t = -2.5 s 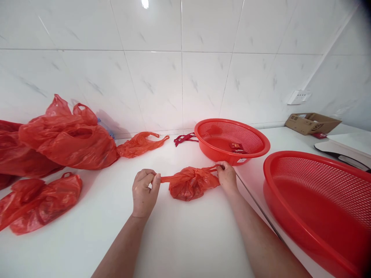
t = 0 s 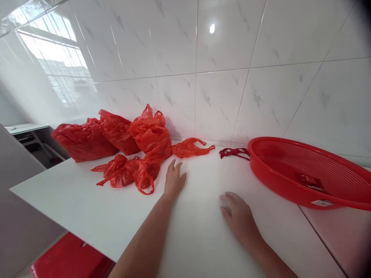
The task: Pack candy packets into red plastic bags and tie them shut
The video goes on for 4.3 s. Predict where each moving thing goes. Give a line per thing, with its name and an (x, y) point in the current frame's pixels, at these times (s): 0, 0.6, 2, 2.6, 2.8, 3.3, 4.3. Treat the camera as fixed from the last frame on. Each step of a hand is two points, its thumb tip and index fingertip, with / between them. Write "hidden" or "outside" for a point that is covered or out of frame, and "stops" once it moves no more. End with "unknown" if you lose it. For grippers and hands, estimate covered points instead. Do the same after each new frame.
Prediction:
thin red plastic bag: (188, 148) (189, 147) (218, 199) (224, 190) (231, 194) (217, 198) (212, 189)
left hand: (184, 174)/(182, 163) (195, 162)/(192, 149) (210, 186)/(210, 186) (192, 183)/(193, 165) (202, 195)/(217, 177) (196, 178)/(195, 181) (198, 176)/(196, 181)
right hand: (225, 207)/(220, 198) (218, 202)/(213, 192) unknown

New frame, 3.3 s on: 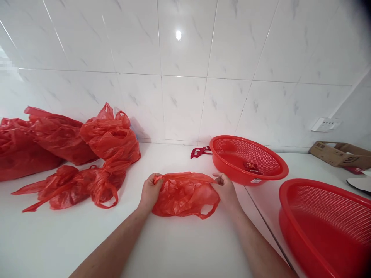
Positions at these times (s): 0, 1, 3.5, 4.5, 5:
thin red plastic bag: (184, 195) (179, 187) (188, 197) (184, 200) (183, 202)
right hand: (211, 182)/(213, 176) (188, 201)/(184, 185) (208, 192)/(204, 185) (189, 201)/(185, 191) (196, 211)/(190, 198)

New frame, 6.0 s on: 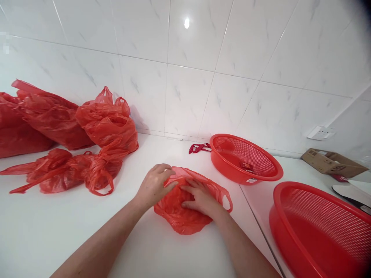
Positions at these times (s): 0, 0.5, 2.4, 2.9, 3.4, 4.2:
thin red plastic bag: (184, 202) (179, 196) (178, 188) stops
red plastic colander basket: (245, 159) (245, 159) (239, 154) stops
bunch of red candy packets: (246, 167) (246, 167) (248, 163) (247, 163) (245, 164) (235, 176)
left hand: (175, 182)/(177, 176) (165, 171)/(164, 173) (162, 171)/(161, 168) stops
right hand: (184, 205)/(180, 188) (197, 187)/(190, 179) (222, 177)/(226, 182) (222, 178)/(226, 184) (224, 178)/(227, 185) (225, 179)/(226, 185)

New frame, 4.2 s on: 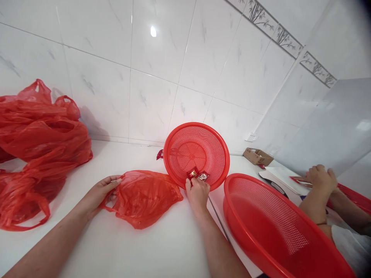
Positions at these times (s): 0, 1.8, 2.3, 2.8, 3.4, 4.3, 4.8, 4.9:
thin red plastic bag: (143, 198) (147, 199) (147, 199) (144, 201) (148, 200) (151, 197) (156, 185) (149, 194)
red plastic colander basket: (197, 157) (212, 160) stops
bunch of red candy packets: (198, 175) (196, 169) (180, 148) (166, 167) (145, 194) (147, 192) hidden hidden
left hand: (124, 181)/(124, 179) (121, 181)/(123, 180) (118, 182)/(124, 180) (116, 183)/(122, 178) (118, 187)/(122, 177) (116, 194)/(120, 179) (99, 143)/(94, 131) (109, 132)/(106, 119)
right hand: (190, 179)/(190, 185) (193, 166)/(196, 166) (181, 154)/(178, 149) unknown

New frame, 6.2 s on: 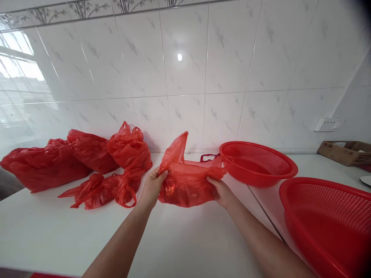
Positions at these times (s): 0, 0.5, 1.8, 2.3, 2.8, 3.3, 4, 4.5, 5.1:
thin red plastic bag: (188, 183) (192, 179) (191, 178) (191, 183) (196, 187) (196, 188) (196, 192) (198, 192) (199, 190)
left hand: (169, 172)/(170, 171) (181, 177)/(179, 171) (180, 171)/(179, 168) (184, 176)/(184, 171) (191, 177)/(183, 165) (187, 175)/(188, 178) (190, 176)/(190, 176) (194, 177)/(194, 178) (194, 177)/(192, 178)
right hand: (208, 177)/(203, 175) (210, 175)/(206, 172) (207, 166)/(207, 165) (199, 167)/(196, 170) (198, 168)/(200, 173) (204, 166)/(201, 178) (198, 179)/(198, 178) (201, 175)/(199, 174) (206, 171)/(203, 168)

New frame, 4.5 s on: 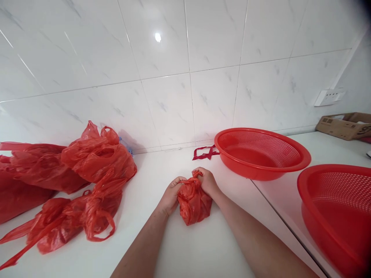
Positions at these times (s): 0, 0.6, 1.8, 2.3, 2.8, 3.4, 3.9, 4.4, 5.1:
thin red plastic bag: (194, 200) (195, 199) (189, 189) (188, 187) (60, 182) (81, 211) (66, 219) stops
large crumpled red plastic bag: (100, 155) (100, 155) (100, 155) (100, 155) (100, 155) (100, 155) (100, 160) (113, 153) hidden
left hand: (186, 183)/(187, 183) (187, 183)/(185, 183) (180, 185)/(170, 169) unknown
right hand: (196, 177)/(193, 176) (201, 172)/(197, 168) (203, 167)/(199, 164) (189, 180)/(187, 176) (188, 183)/(188, 180) (189, 184)/(186, 182) (189, 183)/(186, 181) (190, 181)/(186, 182) (193, 169)/(198, 154)

